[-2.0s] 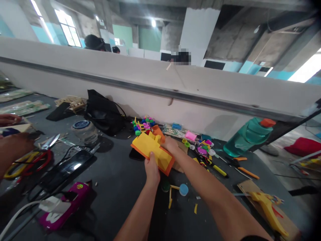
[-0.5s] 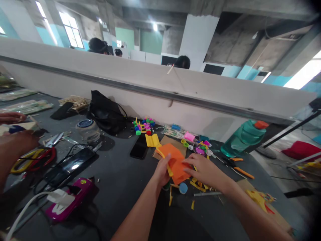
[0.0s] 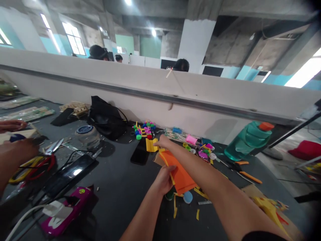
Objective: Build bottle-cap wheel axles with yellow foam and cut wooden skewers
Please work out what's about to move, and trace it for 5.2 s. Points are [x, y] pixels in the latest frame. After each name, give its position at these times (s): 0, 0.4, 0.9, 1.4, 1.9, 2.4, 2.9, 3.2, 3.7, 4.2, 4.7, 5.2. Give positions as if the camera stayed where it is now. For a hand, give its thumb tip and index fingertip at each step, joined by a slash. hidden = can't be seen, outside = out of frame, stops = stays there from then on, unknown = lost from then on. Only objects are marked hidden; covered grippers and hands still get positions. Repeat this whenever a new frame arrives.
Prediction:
stack of orange foam sheets: [178, 172] [177, 176] [180, 170] [181, 170] [174, 163] [173, 165] [175, 167] [175, 164] [170, 164] [176, 162] [174, 158] [175, 161]
folded yellow foam sheet: [151, 145] [149, 149] [180, 149] [186, 144] [176, 157] [177, 162] [181, 161] [186, 161] [178, 155] [180, 163] [180, 164] [231, 165]
left hand: [178, 167]/[179, 162] [179, 169]/[181, 163] [178, 166]/[178, 162] [179, 166]/[178, 162] [171, 157]/[176, 156] [169, 157]/[171, 156] [176, 160]/[176, 155] [184, 169]/[178, 157] [180, 169]/[175, 155] [175, 161]/[174, 155] [172, 158]/[171, 154] [170, 158]/[169, 155]
right hand: [155, 142]/[157, 139] [155, 140]/[157, 139] [184, 145]/[179, 140] [188, 146]/[188, 147] [184, 163]/[180, 164] [181, 167]/[184, 167] [181, 159]/[184, 161] [183, 140]/[183, 139] [179, 141]/[180, 137] [185, 151]/[182, 151] [185, 156]/[184, 149] [235, 156]/[235, 154]

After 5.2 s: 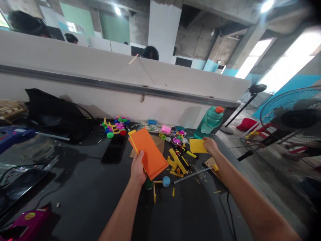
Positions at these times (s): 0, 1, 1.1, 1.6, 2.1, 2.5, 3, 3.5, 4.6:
stack of orange foam sheets: [148, 153] [159, 114] [158, 113] [157, 119] stops
bottle-cap wheel assembly with yellow frame: [157, 182] [157, 182] [157, 182] [157, 182] [157, 182] [157, 182] [157, 182] [158, 185] [152, 142]
left hand: [145, 152]/[144, 148] [141, 152]/[141, 150] [141, 152]/[141, 151] [146, 154]/[143, 152] [144, 154]/[142, 151] [139, 155]/[136, 152] stops
right hand: [201, 138]/[201, 136] [169, 117]/[165, 112] [169, 115]/[164, 112] [163, 122]/[162, 119] unknown

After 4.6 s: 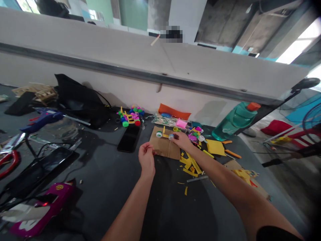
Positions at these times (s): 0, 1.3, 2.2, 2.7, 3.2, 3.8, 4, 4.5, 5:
yellow hot glue gun: [244, 176] [244, 176] [248, 177] [255, 177] [224, 175] [222, 177] [223, 177] [228, 176] [258, 178]
left hand: [152, 148]/[150, 144] [168, 149]/[168, 154] [175, 155]/[174, 159] [186, 163]/[184, 164] [207, 187]/[207, 197] [210, 189]/[207, 199] [209, 189]/[206, 200] [207, 185]/[206, 193] [209, 186]/[208, 188]
right hand: [172, 139]/[171, 136] [195, 220]/[186, 199] [242, 184]/[253, 181] [249, 191]/[260, 175] [219, 192]/[224, 171] [216, 190]/[216, 176] [217, 190]/[217, 175] [217, 189]/[220, 175] [251, 187]/[255, 177]

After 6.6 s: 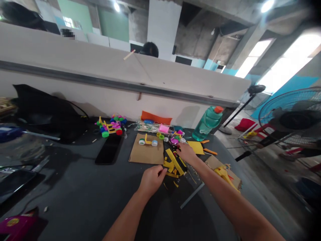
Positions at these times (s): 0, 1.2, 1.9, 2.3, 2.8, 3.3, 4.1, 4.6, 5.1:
long wooden skewer: hidden [169, 142] [169, 142] [169, 142] [167, 139] [190, 166] [188, 174] [188, 175] [193, 172]
short wooden skewer piece: hidden hidden hidden [160, 162] [158, 161] [170, 173] [179, 186] [178, 187] [180, 184]
left hand: [165, 169]/[162, 178] [165, 169]/[161, 177] [164, 167]/[164, 173] [160, 161]/[162, 161] [161, 161]/[162, 163] [173, 172]/[173, 168] [182, 186]/[178, 189] stops

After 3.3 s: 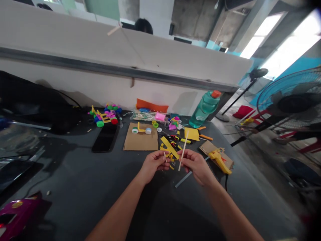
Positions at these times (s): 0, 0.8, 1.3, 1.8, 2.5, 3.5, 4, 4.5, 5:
long wooden skewer: [184, 151] [182, 158] [182, 159] [187, 156] [186, 155] [190, 159] [188, 158] [188, 158] [186, 157]
short wooden skewer piece: [165, 157] [173, 169] [172, 170] [174, 167] stops
left hand: [168, 157]/[168, 153] [176, 168]/[173, 171] [175, 168]/[173, 171] [176, 169]/[174, 172] [176, 168]/[175, 175] [173, 166]/[172, 170] [174, 166]/[171, 173] [175, 169]/[173, 173] [175, 167]/[172, 176]
right hand: [180, 159]/[178, 154] [177, 164]/[179, 166] [174, 166]/[174, 168] [176, 166]/[175, 165] stops

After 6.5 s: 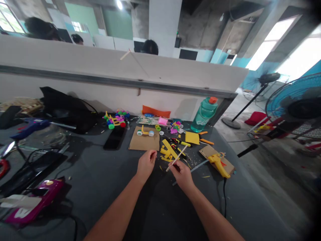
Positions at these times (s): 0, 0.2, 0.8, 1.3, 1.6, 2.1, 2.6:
left hand: [156, 154]/[156, 154] [160, 159]/[160, 163] [141, 143]/[142, 144] [138, 140]/[139, 139] [124, 137]/[114, 132] [124, 136]/[110, 133] [123, 137]/[107, 132]

